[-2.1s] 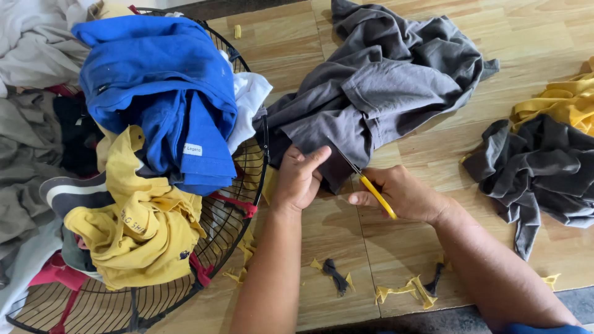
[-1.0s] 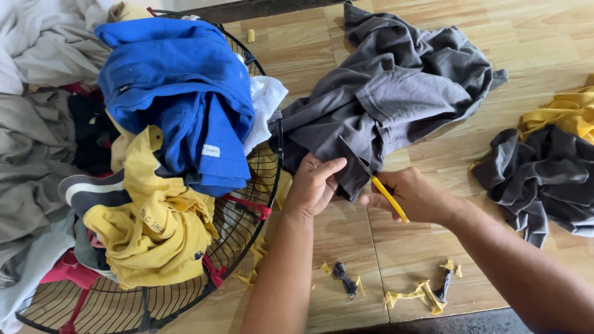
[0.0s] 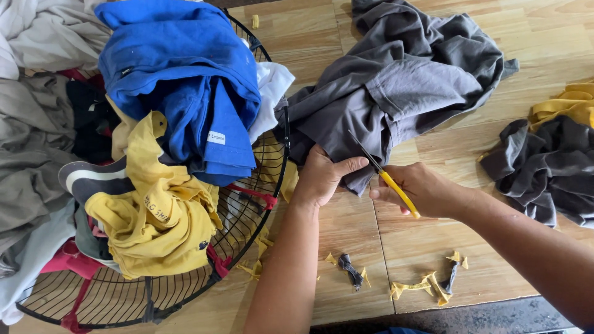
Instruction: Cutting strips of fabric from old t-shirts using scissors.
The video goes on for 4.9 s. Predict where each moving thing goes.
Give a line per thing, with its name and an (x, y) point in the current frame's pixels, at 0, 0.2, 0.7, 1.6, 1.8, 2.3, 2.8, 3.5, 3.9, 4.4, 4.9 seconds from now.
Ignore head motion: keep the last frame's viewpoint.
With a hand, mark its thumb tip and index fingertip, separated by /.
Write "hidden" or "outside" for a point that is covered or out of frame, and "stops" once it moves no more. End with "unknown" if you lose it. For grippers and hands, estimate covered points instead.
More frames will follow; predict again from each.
yellow-handled scissors: (382, 173) (390, 180) (387, 172) (380, 160) (385, 161) (387, 163) (383, 162) (382, 163) (387, 156) (381, 153) (383, 154)
left hand: (367, 160)/(357, 146) (367, 160)/(357, 146) (363, 144)/(352, 136) (366, 151)/(357, 132) (356, 141)/(346, 131) (361, 151)/(346, 136) (356, 150)/(344, 132) (357, 152)/(347, 132) (348, 137)/(338, 124) (345, 140)/(335, 130) (349, 136)/(340, 134)
right hand: (367, 191)/(380, 193) (369, 192)/(383, 192) (381, 195)/(400, 195) (373, 183)/(387, 182) (381, 185)/(398, 183) (384, 187)/(399, 184) (381, 189)/(394, 184) (379, 190)/(392, 185) (383, 182)/(397, 178) (380, 180)/(394, 175) (381, 181)/(392, 176)

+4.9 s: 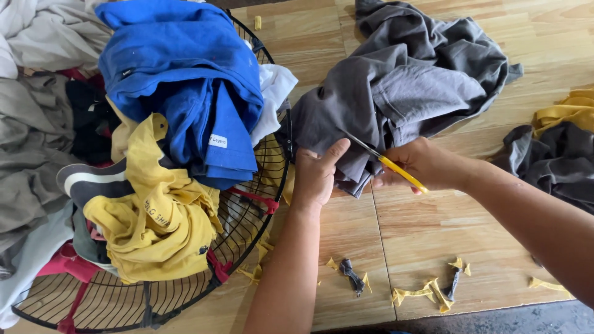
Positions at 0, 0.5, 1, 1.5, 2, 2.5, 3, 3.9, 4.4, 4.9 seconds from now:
left hand: (349, 140)/(340, 138) (359, 148)/(343, 131) (363, 156)/(348, 138) (359, 150)/(343, 138) (363, 149)/(347, 138) (351, 142)/(341, 134) (354, 151)/(341, 133) (345, 152)/(340, 134) (355, 158)/(347, 135) (359, 158)/(353, 142)
right hand: (381, 185)/(392, 180) (378, 179)/(385, 173) (379, 180)/(375, 166) (383, 183)/(382, 172) (387, 184)/(390, 176) (393, 182)/(400, 176) (387, 180)/(390, 169) (397, 183)/(406, 177) (391, 184)/(407, 175) (381, 184)/(384, 170)

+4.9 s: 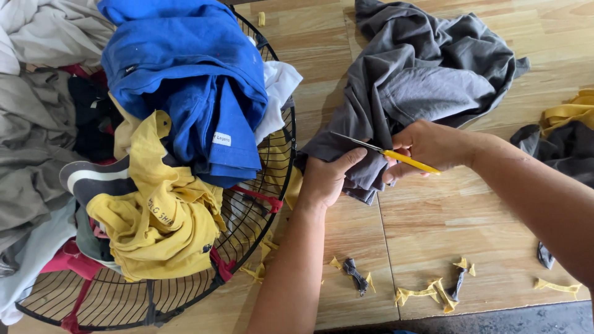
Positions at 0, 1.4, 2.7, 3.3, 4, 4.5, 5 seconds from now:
yellow-handled scissors: (385, 152) (495, 57) (388, 166) (376, 169) (376, 171) (377, 171) (385, 174)
gray t-shirt: (414, 85) (424, 32) (406, 53) (400, 59) (405, 61) (405, 62) (410, 62)
left hand: (366, 153)/(360, 137) (356, 142)/(363, 121) (358, 142)/(355, 128) (351, 140)/(338, 125) (344, 125)/(344, 130) (353, 132)/(353, 132) (358, 134)/(362, 135)
right hand: (388, 180)/(391, 166) (474, 55)/(543, 20) (379, 190)/(387, 187) (366, 188)/(372, 189) (364, 193)/(369, 194) (362, 192)/(371, 187) (368, 195)/(378, 193)

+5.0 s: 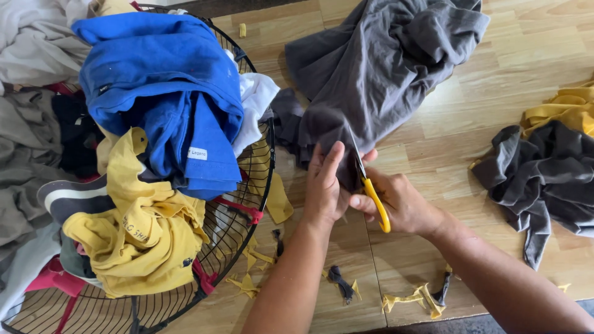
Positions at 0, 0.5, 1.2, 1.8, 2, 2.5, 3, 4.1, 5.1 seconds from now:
yellow-handled scissors: (366, 180) (376, 187) (378, 183) (375, 177) (376, 175) (377, 185) (376, 180) (374, 172) (382, 173)
left hand: (338, 142)/(342, 143) (328, 138)/(340, 136) (328, 146)/(339, 142) (323, 147)/(332, 142) (333, 145)/(339, 139) (346, 152)/(336, 144) (361, 165)/(348, 145) (357, 161)/(347, 149) (350, 155)/(340, 153)
right hand: (350, 202)/(361, 199) (361, 211)/(371, 203) (363, 207)/(377, 206) (363, 202)/(376, 199) (364, 197)/(377, 196) (366, 209)/(380, 206) (368, 204)/(375, 201) (368, 202)/(377, 194) (380, 198)/(390, 193)

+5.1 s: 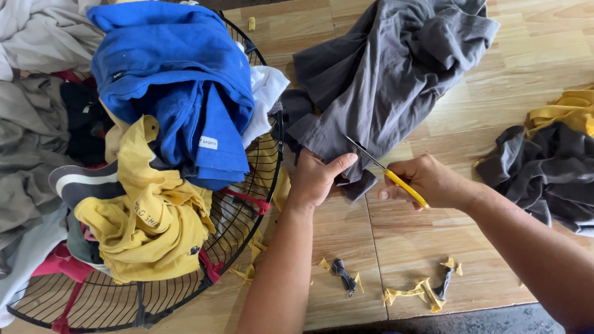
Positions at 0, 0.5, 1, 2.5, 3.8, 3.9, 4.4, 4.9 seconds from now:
yellow-handled scissors: (387, 172) (382, 167) (376, 163) (395, 130) (433, 118) (437, 118) (414, 140) (418, 123)
left hand: (358, 152)/(347, 150) (364, 161)/(354, 161) (347, 150)/(342, 155) (353, 151)/(343, 149) (337, 163)/(343, 150) (324, 157)/(318, 134) (362, 168)/(364, 149) (363, 167)/(363, 166)
right hand: (384, 196)/(395, 192) (379, 193)/(389, 188) (375, 189)/(375, 178) (364, 161)/(370, 137) (383, 145)/(394, 120) (387, 146)/(395, 119) (376, 178)/(375, 146) (382, 164)/(380, 130)

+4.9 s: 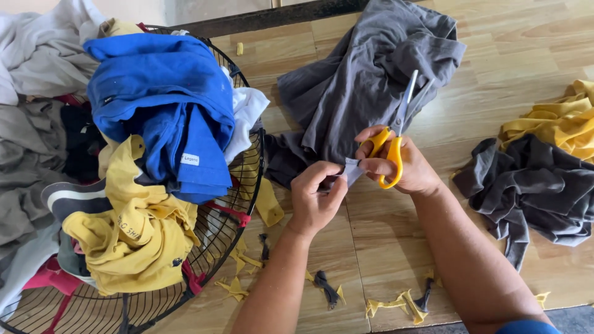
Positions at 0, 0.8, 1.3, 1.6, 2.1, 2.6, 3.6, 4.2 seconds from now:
yellow-handled scissors: (396, 132) (385, 140) (344, 168) (334, 178) (330, 177) (334, 179) (339, 176) (339, 174)
left hand: (345, 174)/(344, 173) (345, 162)/(340, 159) (321, 151)/(319, 151) (311, 147)/(307, 151) (312, 146)/(309, 152) (310, 146)/(307, 157) (315, 147)/(316, 153) (313, 148)/(312, 152)
right hand: (364, 171)/(362, 139) (346, 169)/(353, 140) (330, 194)/(329, 156) (318, 202)/(328, 189) (314, 201)/(329, 192) (318, 205)/(329, 195) (330, 204)/(326, 175) (326, 203)/(327, 177)

